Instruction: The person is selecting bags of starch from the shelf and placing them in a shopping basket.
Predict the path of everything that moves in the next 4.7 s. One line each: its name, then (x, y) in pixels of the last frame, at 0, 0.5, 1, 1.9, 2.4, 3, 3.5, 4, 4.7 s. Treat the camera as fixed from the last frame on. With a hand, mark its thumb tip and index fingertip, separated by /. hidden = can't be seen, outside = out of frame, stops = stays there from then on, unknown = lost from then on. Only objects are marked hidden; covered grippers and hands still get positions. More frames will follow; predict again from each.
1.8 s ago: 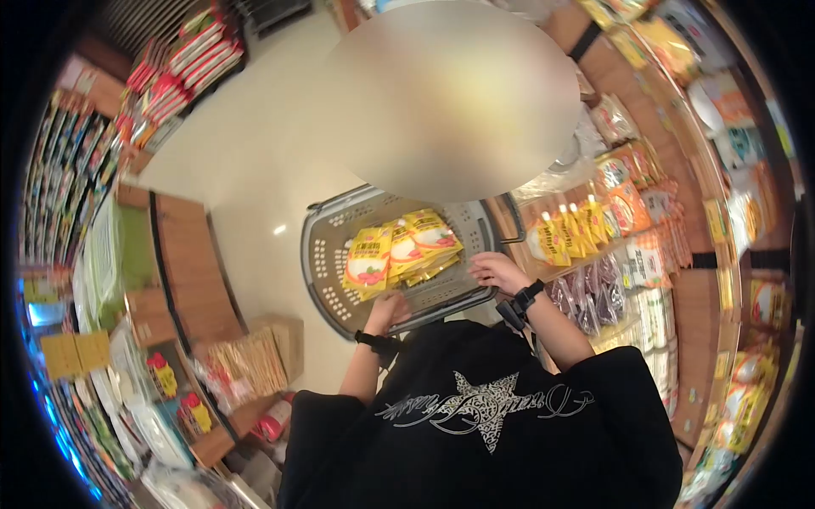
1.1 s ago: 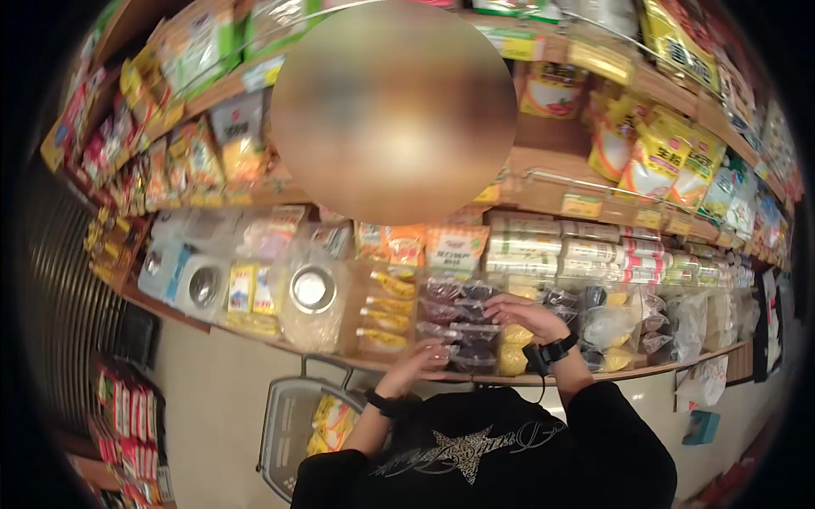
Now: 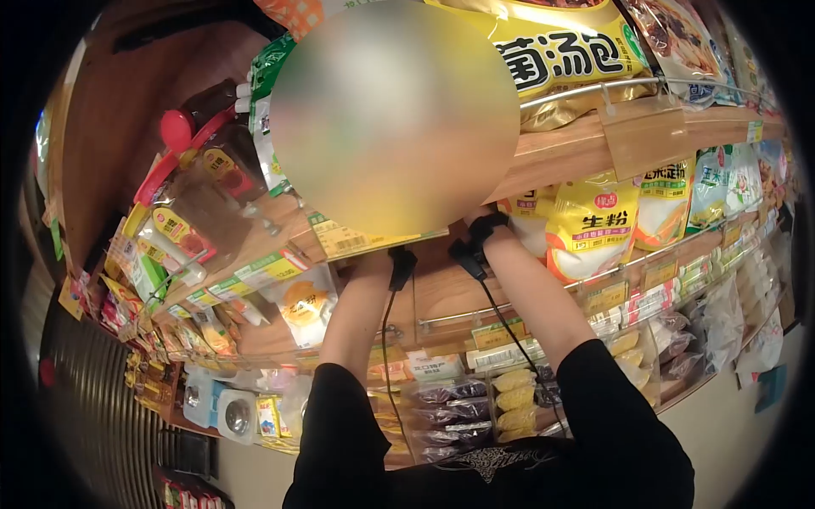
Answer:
yellow sweet potato starch pouch: hidden (414, 266) (395, 400) outside outside stops
yellow spouted starch pouch: (592, 230) (592, 230) (592, 230) (592, 230) (592, 230) (592, 230) (592, 230) (592, 225) (614, 362)
left hand: (408, 196)/(398, 185) (363, 256)/(374, 249) (351, 451)/(356, 430) outside outside outside (452, 460)/(457, 450) (558, 284)/(542, 257) (541, 349)/(550, 328)
right hand: (441, 164)/(442, 165) (420, 267)/(419, 250) (396, 452)/(391, 431) outside outside (371, 480)/(369, 479) (521, 413)/(513, 409) (638, 270)/(652, 244) (634, 328)/(631, 304)

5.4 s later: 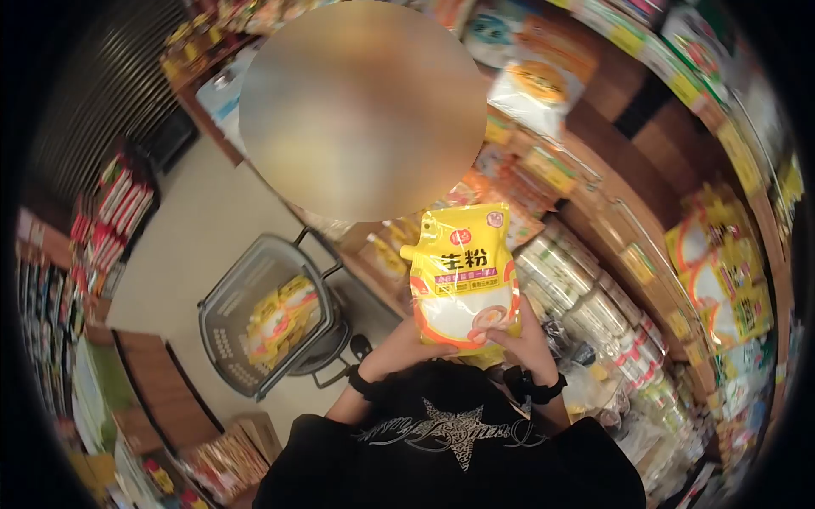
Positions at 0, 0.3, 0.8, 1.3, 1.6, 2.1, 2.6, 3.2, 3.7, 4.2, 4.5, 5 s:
yellow spouted starch pouch: (463, 276) (357, 283) (311, 325) (298, 296) stops
yellow spouted starch pouch: (708, 274) (708, 274) (708, 274) (708, 274) (708, 274) (708, 274) (708, 274) (707, 272) (683, 291) (459, 289) (354, 299) (298, 342)
left hand: (457, 347)/(460, 309) (325, 324)/(327, 304) (271, 336)/(275, 334) (278, 332)/(277, 325) (295, 320)/(301, 313) (440, 310)/(446, 302) (670, 317)/(681, 300) (696, 288)/(694, 280) (666, 295)/(668, 287) (450, 344)/(452, 325) (323, 340)/(330, 330) (262, 363)/(266, 357)
right hand: (488, 332)/(499, 290) (354, 307)/(356, 280) (298, 321)/(297, 321) (296, 310)/(297, 310) (328, 283)/(326, 280) (529, 299)/(522, 291) (699, 339)/(703, 331) (710, 311)/(726, 308) (675, 327)/(693, 309) (477, 337)/(485, 300) (352, 336)/(353, 316) (287, 347)/(287, 349)

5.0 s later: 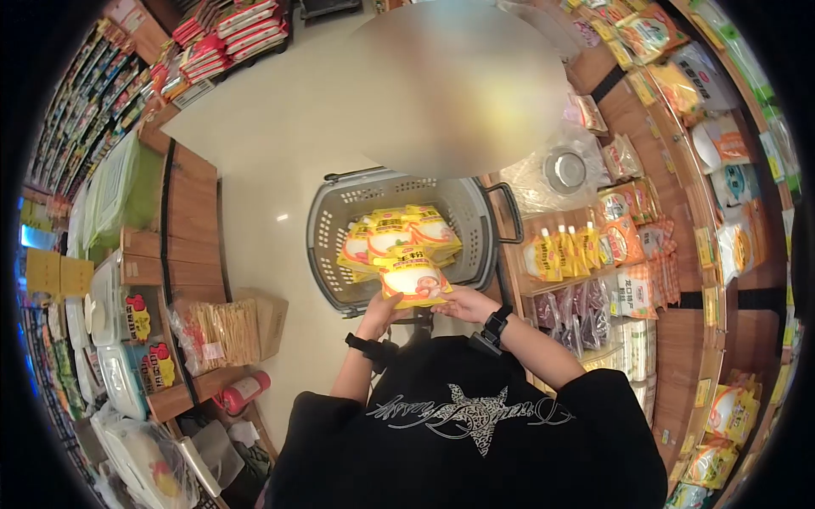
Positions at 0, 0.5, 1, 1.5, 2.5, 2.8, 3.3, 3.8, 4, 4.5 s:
yellow spouted starch pouch: (414, 277) (364, 239) stops
yellow spouted starch pouch: (735, 411) (735, 411) (735, 411) (732, 412) (726, 415) (719, 434) (699, 401) (600, 328) (526, 299) (425, 248)
left hand: (402, 292)/(402, 285) (366, 284)/(357, 279) (489, 284)/(492, 285) (604, 365)/(602, 363) (711, 406)/(718, 391) (723, 413)/(727, 411) (672, 430)/(682, 405) (582, 362)/(583, 333) (513, 324)/(510, 307) (408, 276)/(404, 266)
right hand: (442, 292)/(433, 291) (430, 274)/(426, 271) (600, 333)/(596, 325) (624, 430)/(623, 424) (709, 434)/(710, 439) (710, 445)/(712, 447) (678, 425)/(685, 411) (595, 356)/(595, 330) (530, 321)/(523, 306) (445, 266)/(441, 259)

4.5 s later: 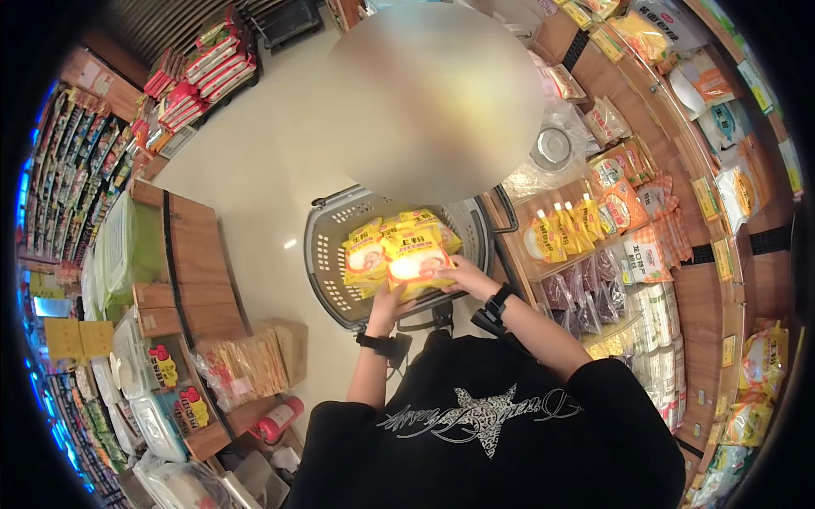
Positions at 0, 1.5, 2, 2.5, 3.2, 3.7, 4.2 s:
yellow spouted starch pouch: (762, 360) hidden (757, 354) (753, 359) (756, 375) (691, 368) (625, 337)
left hand: (405, 286)/(401, 277) (707, 384)/(709, 378) (768, 347)/(767, 341) (765, 364)/(763, 356) (767, 376)/(768, 372) (721, 376)/(718, 377) (653, 351)/(650, 347)
right hand: (439, 270)/(435, 263) (639, 431)/(638, 429) (672, 432)/(676, 424) (668, 428)/(668, 428) (668, 427)/(669, 425) (679, 412)/(680, 404) (656, 388)/(656, 381)

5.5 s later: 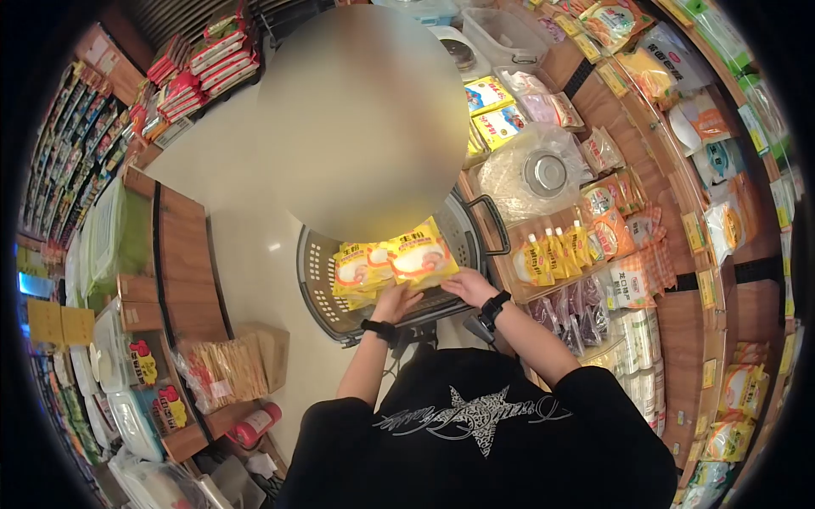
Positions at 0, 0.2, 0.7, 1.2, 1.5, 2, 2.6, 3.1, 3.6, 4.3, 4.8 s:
yellow spouted starch pouch: (746, 388) (746, 388) (746, 388) (746, 388) (746, 388) (739, 393) (724, 412) (683, 375) (574, 334) (414, 303) (351, 264)
left hand: (407, 282)/(407, 274) (403, 282)/(406, 279) (479, 286)/(482, 281) (607, 353)/(606, 352) (679, 411)/(677, 408) (748, 386)/(750, 371) (735, 400)/(741, 402) (674, 416)/(681, 398) (587, 387)/(582, 370) (409, 318)/(411, 321) (369, 317)/(354, 310)
right hand: (451, 274)/(444, 270) (454, 273)/(446, 275) (584, 300)/(578, 292) (646, 405)/(644, 398) (677, 448)/(677, 440) (725, 414)/(731, 415) (727, 420)/(735, 413) (680, 418)/(686, 406) (606, 380)/(603, 363) (438, 314)/(430, 310) (443, 291)/(436, 289)

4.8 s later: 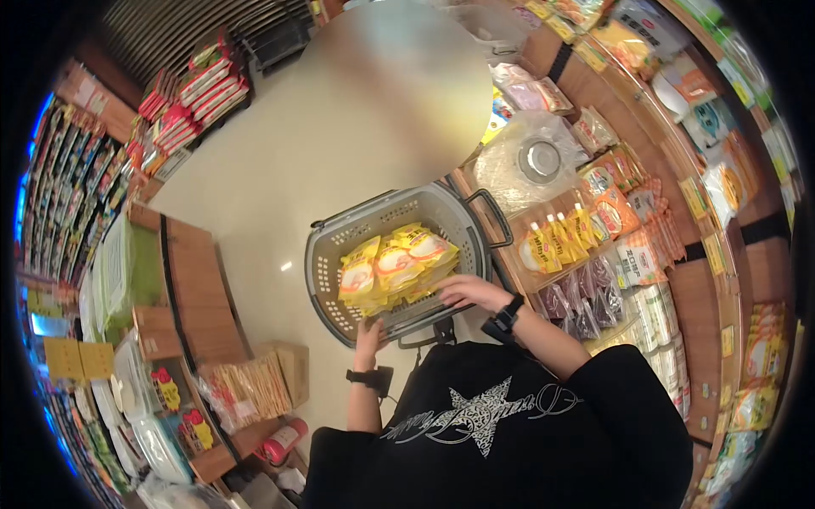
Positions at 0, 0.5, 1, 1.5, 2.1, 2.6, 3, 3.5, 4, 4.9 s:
yellow spouted starch pouch: (763, 358) (763, 358) (763, 358) (763, 358) (763, 358) (757, 362) (761, 362) (757, 345) (693, 307) (422, 308)
left hand: (380, 321)/(366, 316) (457, 295)/(444, 278) (556, 311)/(549, 290) (658, 373)/(658, 360) (769, 344)/(768, 343) (763, 368)/(762, 358) (767, 359)/(765, 355) (771, 335)/(768, 334) (680, 344)/(679, 320) (417, 326)/(416, 323)
right hand: (448, 288)/(442, 287) (584, 323)/(582, 325) (621, 384)/(618, 384) (646, 427)/(647, 424) (760, 390)/(763, 378) (759, 378)/(763, 371) (759, 381)/(759, 372) (755, 374)/(754, 359) (701, 348)/(708, 314) (451, 312)/(449, 316)

